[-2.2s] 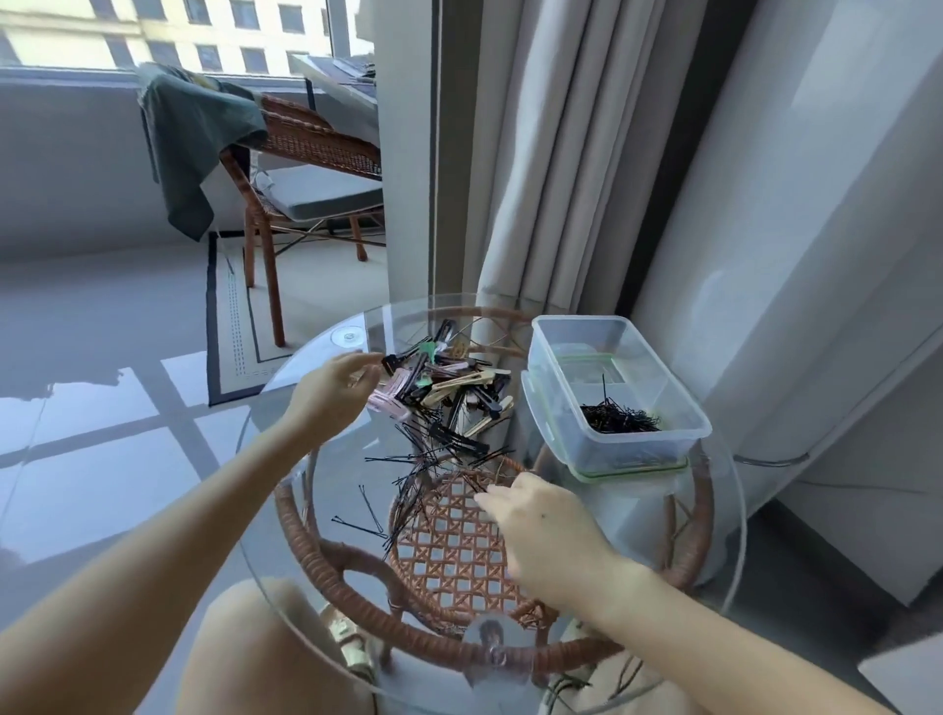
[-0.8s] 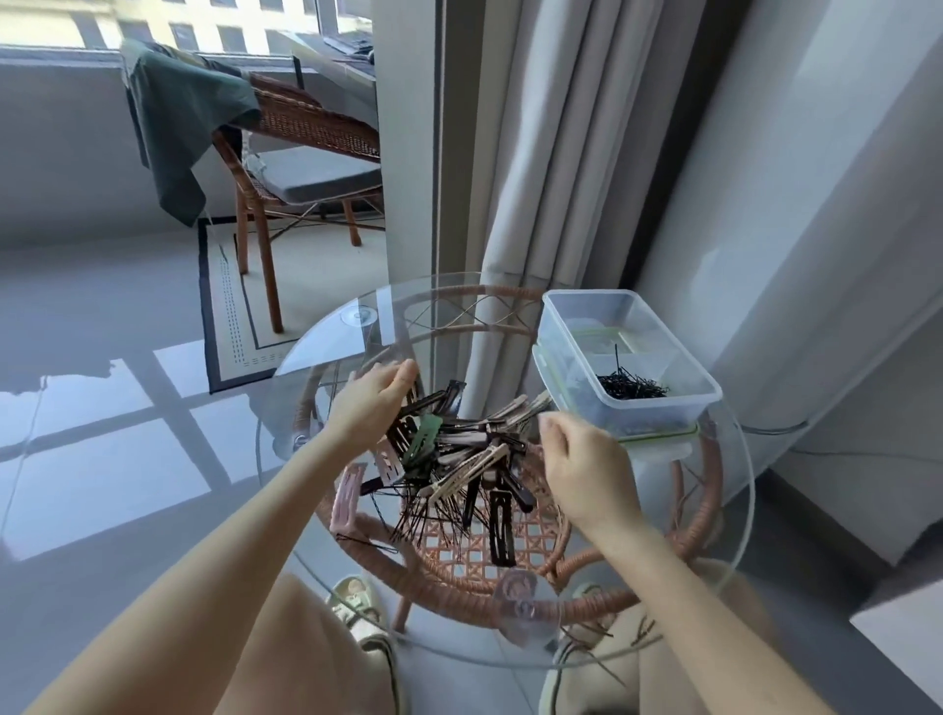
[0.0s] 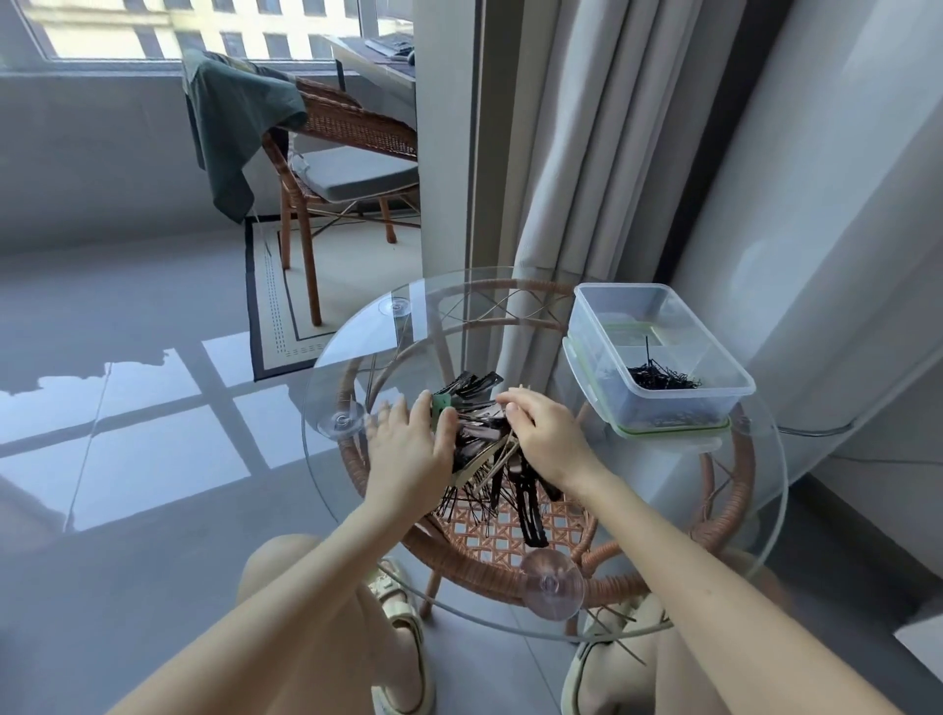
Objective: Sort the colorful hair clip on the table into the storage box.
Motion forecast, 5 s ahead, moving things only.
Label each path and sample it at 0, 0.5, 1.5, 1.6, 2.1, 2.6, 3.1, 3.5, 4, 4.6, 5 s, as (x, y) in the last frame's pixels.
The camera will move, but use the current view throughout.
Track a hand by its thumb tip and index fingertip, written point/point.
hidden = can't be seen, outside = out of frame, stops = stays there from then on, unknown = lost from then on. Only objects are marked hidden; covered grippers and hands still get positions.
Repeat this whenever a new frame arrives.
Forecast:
green hair clip: (441, 402) (431, 428) (460, 343) (464, 334) (636, 293) (642, 329) (642, 329) hidden hidden hidden hidden
peach hair clip: hidden hidden (422, 398) (437, 359) (631, 328) hidden hidden hidden hidden hidden hidden
tan long hair clip: (477, 461) (477, 461) (477, 461) (477, 461) (477, 461) (502, 462) (489, 445) (568, 333) (628, 339) (635, 331) (642, 321)
black and beige hair clips: hidden hidden hidden hidden hidden hidden (451, 407) (436, 417) (505, 291) (640, 333) hidden
left hand: (451, 408)/(429, 386) (446, 458)/(453, 397) (448, 361)/(424, 374) (461, 320)/(437, 335) (643, 286)/(610, 299) (459, 453)/(456, 383) (459, 412)/(465, 400) (455, 396)/(459, 393) (514, 276)/(514, 269) (636, 334)/(631, 340) (599, 301)/(599, 303)
right hand: (511, 400)/(497, 393) (448, 445)/(439, 410) (619, 316)/(615, 319) (632, 302)/(631, 307) (689, 300)/(682, 308) (499, 472)/(481, 398) (501, 434)/(490, 429) (579, 344)/(569, 329) (636, 320)/(623, 309) (723, 296)/(709, 306) (646, 343)/(641, 331)

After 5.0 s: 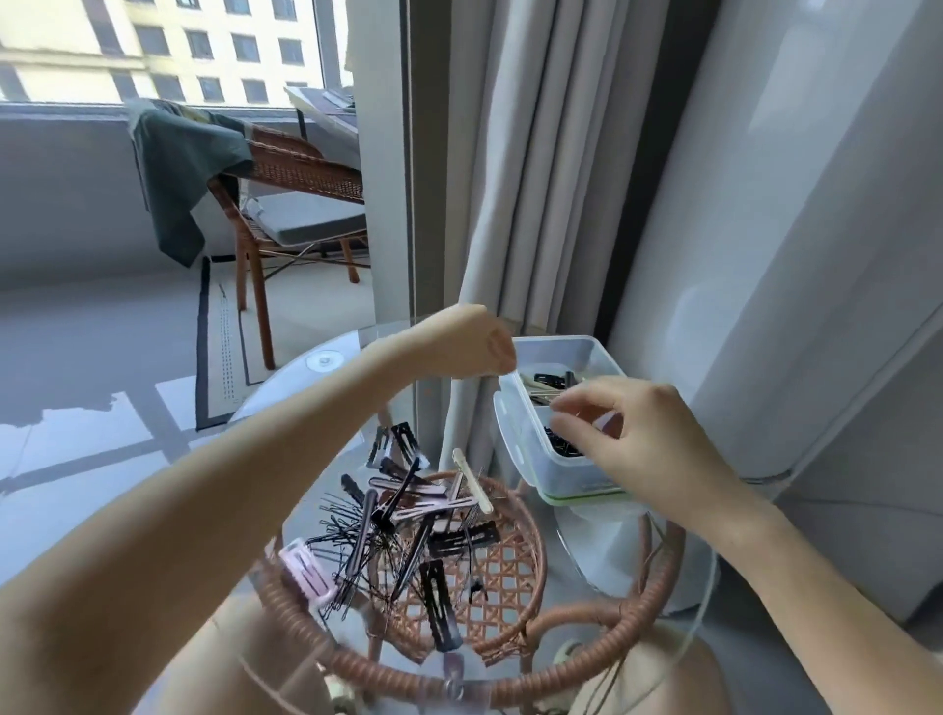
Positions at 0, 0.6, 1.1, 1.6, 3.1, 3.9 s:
dark snap hair clip: (354, 491) (354, 491) (347, 486) (399, 394) hidden hidden
long black hair clips: hidden hidden hidden (357, 493) (373, 505) (394, 393)
left hand: (512, 364)/(515, 363) (385, 571)/(340, 498) (339, 517)/(346, 518) (373, 410)/(381, 411) (379, 486)/(360, 469) (398, 382)/(393, 376)
right hand: (545, 417)/(543, 401) (383, 540)/(405, 471) (408, 499)/(416, 473) (472, 409)/(471, 404) (413, 470)/(435, 453) (554, 351)/(565, 372)

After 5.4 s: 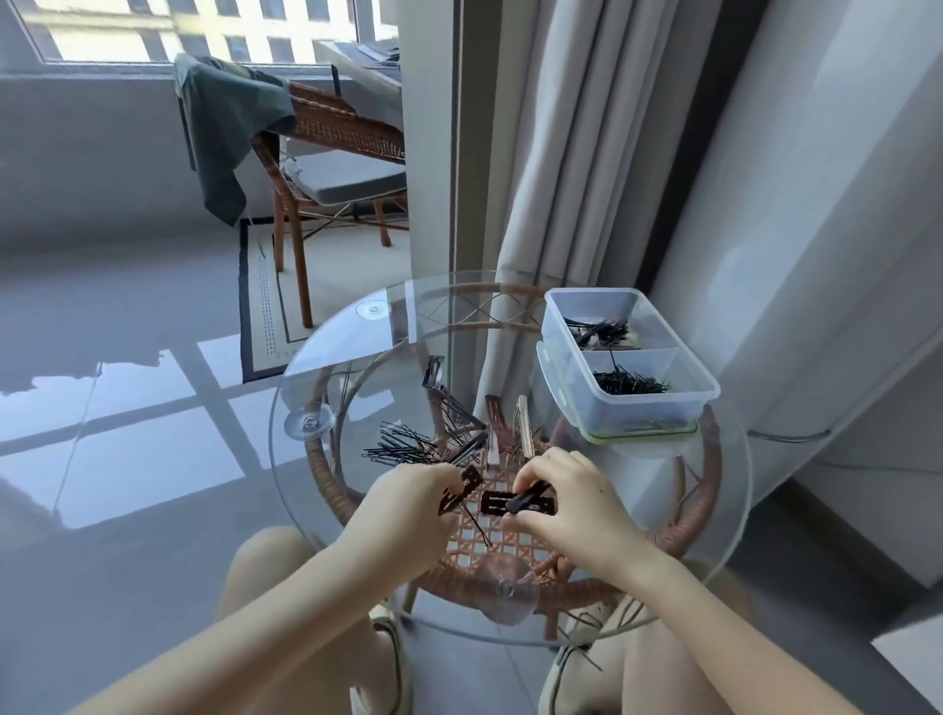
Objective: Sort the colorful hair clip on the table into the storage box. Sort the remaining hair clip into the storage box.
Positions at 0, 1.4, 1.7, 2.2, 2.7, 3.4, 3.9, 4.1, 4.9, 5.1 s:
large black hair clip: (461, 488) (578, 318) hidden hidden hidden hidden hidden hidden hidden hidden
black rectangular hair clip: (516, 503) (622, 305) hidden hidden hidden hidden hidden hidden hidden hidden
cream slim hair clip: (525, 426) (525, 426) (525, 426) (514, 414) (523, 401) (610, 312) hidden hidden hidden hidden
brown hair clip: (498, 425) (498, 425) (498, 425) (498, 425) (498, 425) (498, 425) (498, 425) (503, 410) (595, 318) hidden
black slim hair clip: (460, 408) (460, 408) (460, 408) (460, 405) (457, 373) (523, 288) hidden hidden hidden hidden
bunch of black bobby pins: (405, 447) (405, 447) (405, 447) (405, 447) (405, 447) (405, 447) (405, 447) (405, 447) (483, 490) (493, 474)
left hand: (463, 498)/(470, 467) (592, 295)/(589, 304) (513, 309)/(515, 313) (452, 406)/(451, 400) (448, 373)/(440, 372) (516, 295)/(507, 295) (505, 396)/(510, 388) (482, 373)/(486, 367) (505, 406)/(507, 400) (492, 398)/(512, 414)
right hand: (497, 516)/(513, 494) (602, 311)/(619, 306) (588, 307)/(598, 287) (502, 439)/(520, 416) (521, 436)/(519, 447) (632, 323)/(623, 318) (520, 383)/(523, 380) (507, 419)/(518, 410) (542, 426)/(525, 415) (533, 436)/(516, 424)

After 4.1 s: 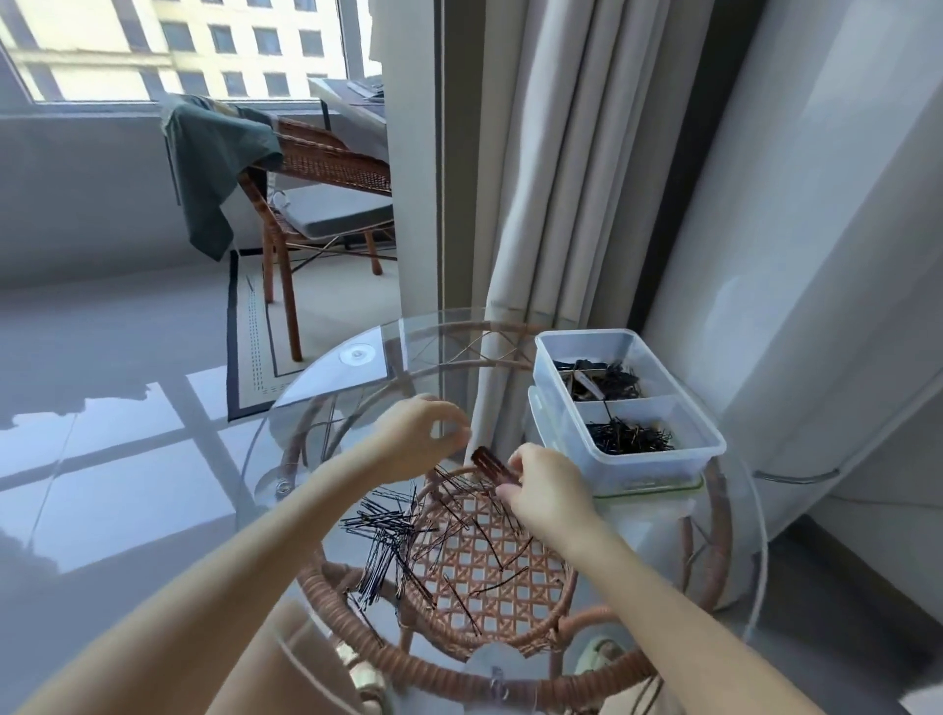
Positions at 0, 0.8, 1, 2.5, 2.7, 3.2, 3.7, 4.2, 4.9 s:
brown hair clip: (494, 467) (589, 375) hidden hidden hidden hidden hidden hidden hidden
bunch of black bobby pins: (386, 534) (473, 563) (483, 547) (455, 516) (451, 519) (466, 516) (454, 519) stops
left hand: (470, 429)/(474, 420) (495, 466)/(498, 456) (480, 460)/(503, 474) (441, 535)/(440, 487) (438, 545)/(421, 505) (430, 524)/(413, 536) (519, 436)/(499, 446) (646, 415)/(628, 405) (594, 363)/(595, 372)
right hand: (498, 477)/(510, 466) (536, 497)/(516, 482) (526, 504)/(507, 488) (481, 512)/(480, 495) (510, 485)/(503, 472) (620, 424)/(614, 422) (698, 384)/(682, 378) (708, 393)/(694, 390) (649, 425)/(589, 420)

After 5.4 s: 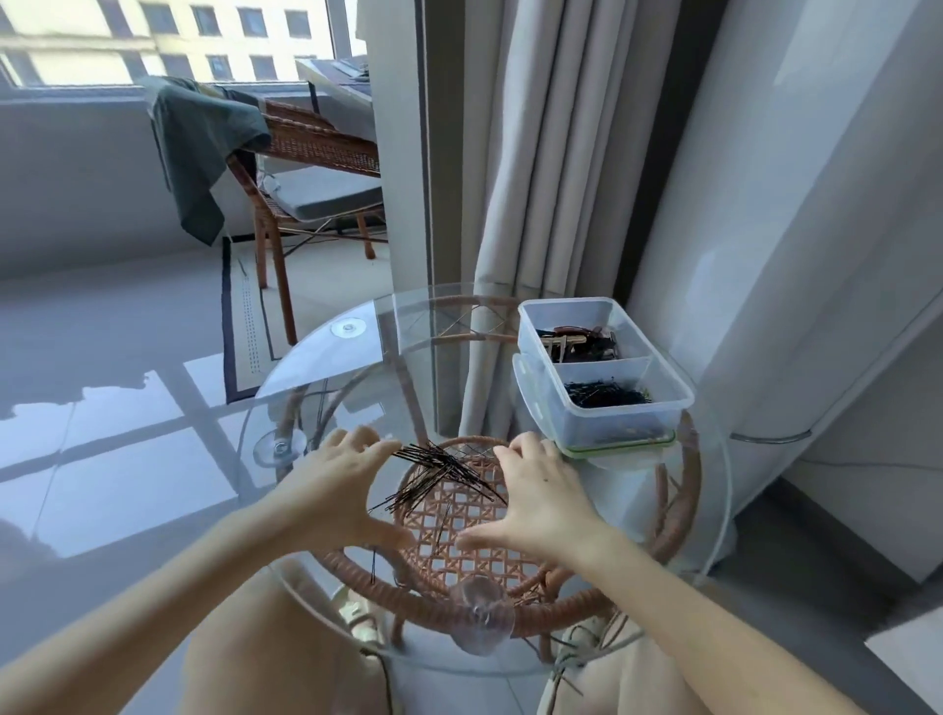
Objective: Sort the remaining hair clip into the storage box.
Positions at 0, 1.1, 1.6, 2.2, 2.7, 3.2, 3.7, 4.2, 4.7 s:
bunch of black bobby pins: (438, 472) (438, 481) (450, 484) (462, 496) (445, 467) (611, 363) (603, 392) stops
left hand: (425, 545)/(411, 435) (436, 485)/(439, 445) (460, 513)/(456, 453) (448, 482)/(452, 471) (441, 464)/(442, 458) (543, 338)/(550, 332) (409, 504)/(411, 475) (397, 495)/(412, 482) (442, 473)/(449, 468)
right hand: (450, 539)/(493, 457) (485, 407)/(482, 407) (586, 384)/(587, 383) (445, 519)/(450, 472) (458, 463)/(458, 465) (629, 365)/(633, 369) (511, 456)/(548, 455) (487, 478)/(487, 477) (496, 427)/(485, 425)

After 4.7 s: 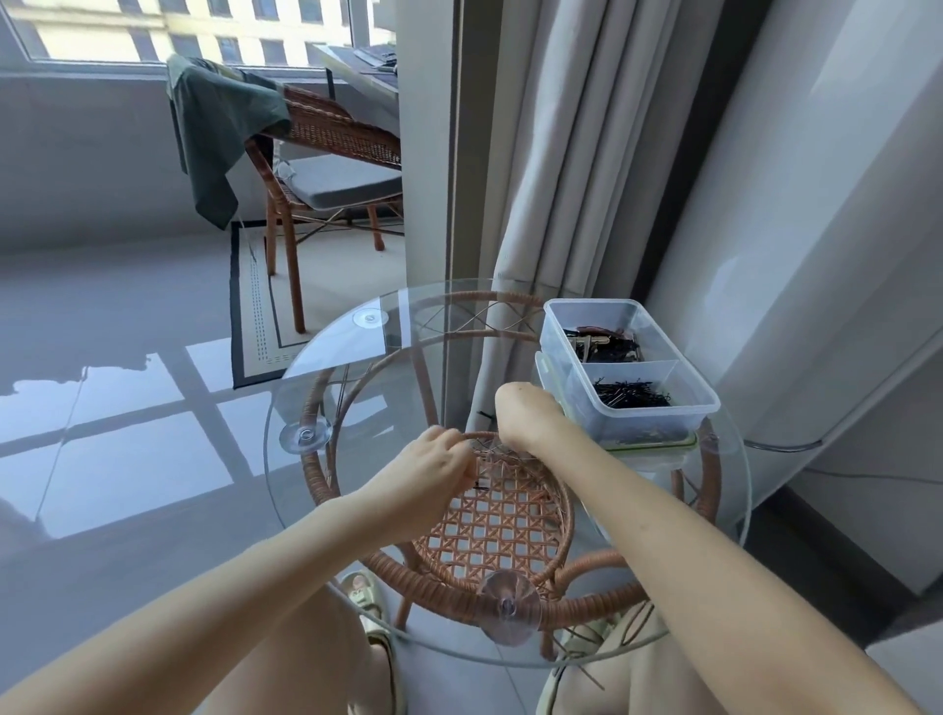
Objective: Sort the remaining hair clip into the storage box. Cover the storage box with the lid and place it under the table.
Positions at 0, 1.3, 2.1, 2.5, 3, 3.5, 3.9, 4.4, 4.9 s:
clear plastic storage box: (626, 370) (623, 375) (458, 447) (466, 451) (483, 466) stops
green-rimmed lid with flowers: (616, 410) (616, 410) (616, 410) (626, 396) (607, 292) (485, 439) stops
left hand: (470, 467)/(476, 462) (600, 337)/(609, 330) (346, 419)/(365, 378) (346, 443)/(358, 389) (348, 358)/(380, 393) (386, 401)/(375, 418) (388, 398)/(376, 408) (385, 398)/(377, 417) (384, 391)/(379, 413)
right hand: (521, 424)/(509, 421) (687, 403)/(676, 412) (581, 402)/(589, 410) (586, 446)/(599, 459) (821, 231)/(760, 274) (579, 372)/(596, 426) (574, 379)/(592, 393) stops

